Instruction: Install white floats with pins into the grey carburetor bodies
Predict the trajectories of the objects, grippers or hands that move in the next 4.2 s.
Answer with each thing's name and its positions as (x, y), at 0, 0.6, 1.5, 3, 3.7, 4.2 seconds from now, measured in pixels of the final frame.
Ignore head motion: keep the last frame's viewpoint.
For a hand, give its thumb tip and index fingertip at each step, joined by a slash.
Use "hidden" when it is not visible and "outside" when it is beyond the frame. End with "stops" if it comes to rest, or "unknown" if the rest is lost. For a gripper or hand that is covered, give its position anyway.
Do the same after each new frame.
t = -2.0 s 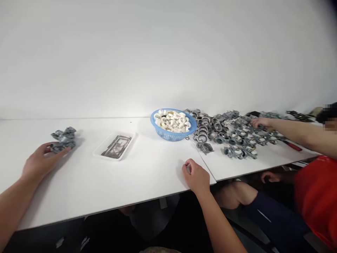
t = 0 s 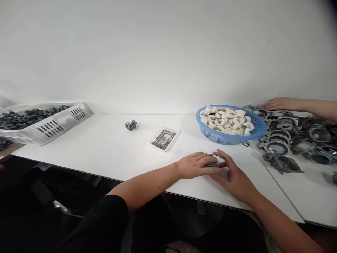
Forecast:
grey carburetor body: (212, 164) (203, 154) (193, 148) (196, 148) (194, 145) (194, 146)
white plastic float: hidden hidden hidden (201, 141) (208, 133) (201, 137)
left hand: (207, 168)/(218, 169) (194, 160)/(203, 144) (198, 158)/(190, 139) (199, 155)/(192, 146) (196, 153)/(187, 145) (199, 157)/(187, 148)
right hand: (211, 172)/(216, 153) (204, 160)/(203, 149) (245, 117)/(251, 112) (202, 142)/(202, 143) (212, 140)/(210, 140) (207, 142)/(205, 143)

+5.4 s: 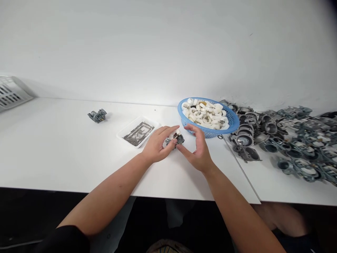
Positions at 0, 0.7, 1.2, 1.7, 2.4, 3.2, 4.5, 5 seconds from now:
white plastic float: (177, 133) (175, 139) (178, 135) (180, 134) (178, 136) (179, 138) hidden hidden
left hand: (176, 139)/(180, 127) (172, 136)/(177, 134) (176, 139)/(176, 128) (180, 148)/(174, 131) (182, 149)/(176, 134) (182, 149)/(176, 138) unknown
right hand: (179, 144)/(187, 126) (181, 144)/(178, 134) (183, 141)/(180, 135) (184, 137)/(180, 131) (181, 139)/(180, 138) (179, 144)/(180, 137) (159, 140)/(152, 132) (143, 136)/(141, 133)

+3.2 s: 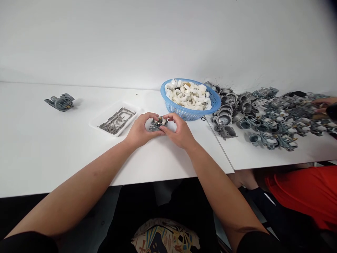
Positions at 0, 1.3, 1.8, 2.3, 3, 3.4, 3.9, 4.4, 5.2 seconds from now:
thin metal pin: hidden hidden hidden (111, 103) (166, 123) (168, 124) stops
right hand: (161, 127)/(163, 120) (137, 124)/(128, 115) (123, 123)/(121, 120) (122, 106)/(116, 106) (170, 122)/(167, 123) (171, 126)/(170, 124) (170, 126)/(170, 125) (169, 126)/(172, 127) (170, 127)/(174, 125)

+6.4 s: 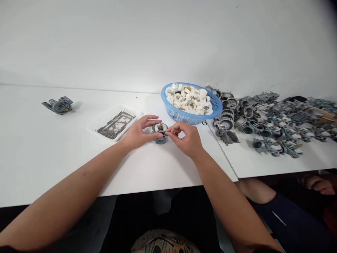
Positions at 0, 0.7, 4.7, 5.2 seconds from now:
left hand: (162, 136)/(158, 119) (163, 136)/(158, 121) (84, 111)/(80, 106) (67, 110)/(59, 99)

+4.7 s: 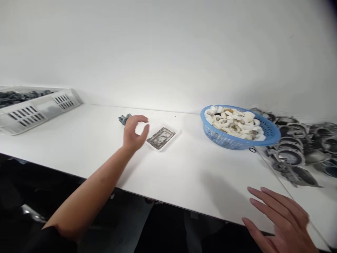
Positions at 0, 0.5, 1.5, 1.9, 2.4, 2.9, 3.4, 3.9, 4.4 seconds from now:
grey carburetor body: (124, 119) (127, 119) (210, 161) (223, 174) (227, 172) (217, 155) stops
left hand: (147, 126)/(146, 123) (129, 123)/(126, 116) (210, 167)/(209, 159) (224, 179)/(224, 171) (223, 165)/(221, 156) (219, 176)/(219, 146) (217, 163)/(215, 144) stops

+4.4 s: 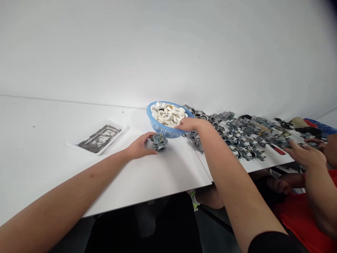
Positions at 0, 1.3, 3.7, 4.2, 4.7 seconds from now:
grey carburetor body: (158, 143) (158, 142) (161, 151) (159, 150) (159, 149)
white plastic float: (178, 126) (169, 132) (162, 142) stops
right hand: (176, 130)/(181, 130) (170, 138)/(168, 134) (167, 141)/(158, 136) (161, 141)/(158, 139) (165, 139)/(161, 137)

